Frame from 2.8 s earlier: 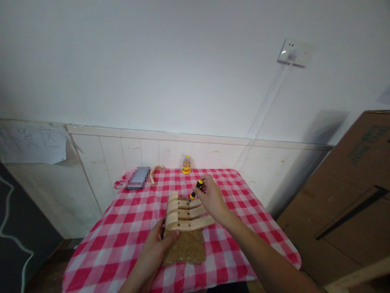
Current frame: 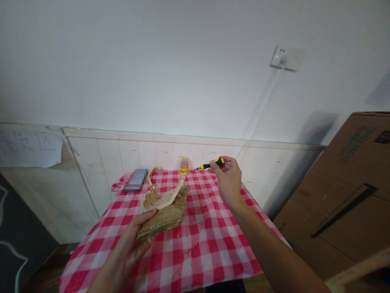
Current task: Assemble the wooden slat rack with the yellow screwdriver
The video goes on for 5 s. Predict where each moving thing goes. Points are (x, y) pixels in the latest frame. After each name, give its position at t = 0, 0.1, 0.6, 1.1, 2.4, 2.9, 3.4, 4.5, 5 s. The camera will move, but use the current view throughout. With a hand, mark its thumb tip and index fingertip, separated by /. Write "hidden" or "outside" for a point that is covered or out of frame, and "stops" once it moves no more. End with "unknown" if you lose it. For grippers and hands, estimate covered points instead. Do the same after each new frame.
wooden slat rack on brown base board: (164, 208) (164, 208) (178, 219) (180, 221) (179, 217) (176, 216) (178, 223) (168, 213) (169, 213)
yellow and black screwdriver: (210, 165) (209, 165) (191, 182) (191, 182) (191, 176) (206, 169) (226, 168) (219, 160) (217, 160)
left hand: (158, 211)/(158, 206) (159, 211)/(159, 206) (173, 217)/(174, 212) (176, 216)/(176, 211) (172, 214)/(175, 214) (170, 214)/(172, 215) (169, 222)/(171, 213) (160, 218)/(162, 208) (161, 217)/(163, 212)
right hand: (211, 159)/(220, 159) (211, 159)/(220, 158) (189, 179)/(192, 173) (189, 178)/(193, 175) (189, 173)/(191, 169) (203, 164)/(208, 160) (223, 163)/(229, 159) (221, 155)/(227, 150) (217, 156)/(224, 150)

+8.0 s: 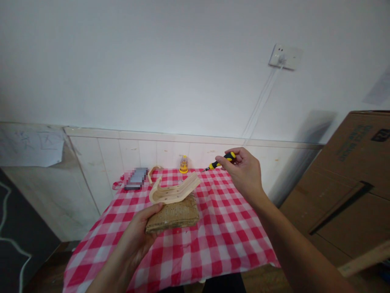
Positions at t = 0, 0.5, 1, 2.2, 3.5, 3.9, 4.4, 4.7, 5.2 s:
wooden slat rack on brown base board: (173, 205) (166, 205) (166, 206) (183, 219) (167, 206) (167, 206) (168, 212) (169, 212) (175, 192)
yellow and black screwdriver: (221, 161) (223, 161) (224, 161) (199, 177) (218, 161) (219, 161) (214, 186) (213, 199) (214, 198)
left hand: (163, 206)/(169, 199) (157, 208)/(159, 200) (159, 208)/(160, 199) (178, 218)/(173, 200) (158, 209)/(162, 199) (158, 210)/(162, 200) (161, 215)/(164, 204) (164, 219)/(165, 206) (170, 199)/(169, 189)
right hand: (216, 155)/(224, 155) (218, 154)/(226, 155) (220, 154)/(227, 154) (196, 174)/(194, 164) (215, 153)/(222, 154) (215, 154)/(222, 154) (213, 179)/(216, 177) (211, 196)/(213, 191) (213, 198)/(212, 197)

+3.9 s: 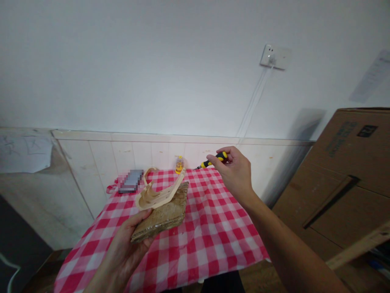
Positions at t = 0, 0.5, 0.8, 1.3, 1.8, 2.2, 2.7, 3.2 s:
wooden slat rack on brown base board: (161, 208) (163, 214) (165, 214) (170, 194) (175, 196) (177, 202) (179, 205) (179, 205)
yellow and black screwdriver: (212, 160) (210, 186) (209, 199) (210, 198) (213, 193) (212, 187) (215, 189) (208, 196)
left hand: (153, 212)/(157, 202) (155, 218)/(159, 206) (159, 221)/(161, 208) (166, 200)/(164, 191) (168, 205)/(165, 189) (172, 205)/(173, 195) (155, 212)/(146, 203) unknown
right hand: (208, 154)/(215, 153) (209, 179)/(211, 177) (207, 195)/(209, 191) (209, 198)/(208, 197) (210, 193)/(211, 189) (211, 188)/(210, 186) (217, 193)/(211, 188) (208, 199)/(204, 197)

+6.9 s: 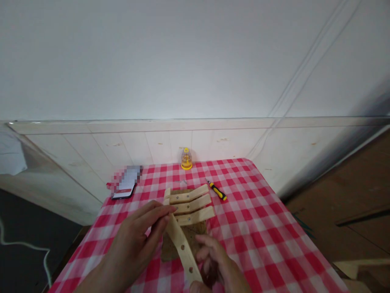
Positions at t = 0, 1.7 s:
loose curved wooden slat: (184, 252) (190, 238)
left hand: (168, 214)/(178, 211) (170, 274)/(175, 262)
right hand: (191, 283)/(190, 238) (200, 235)/(205, 229)

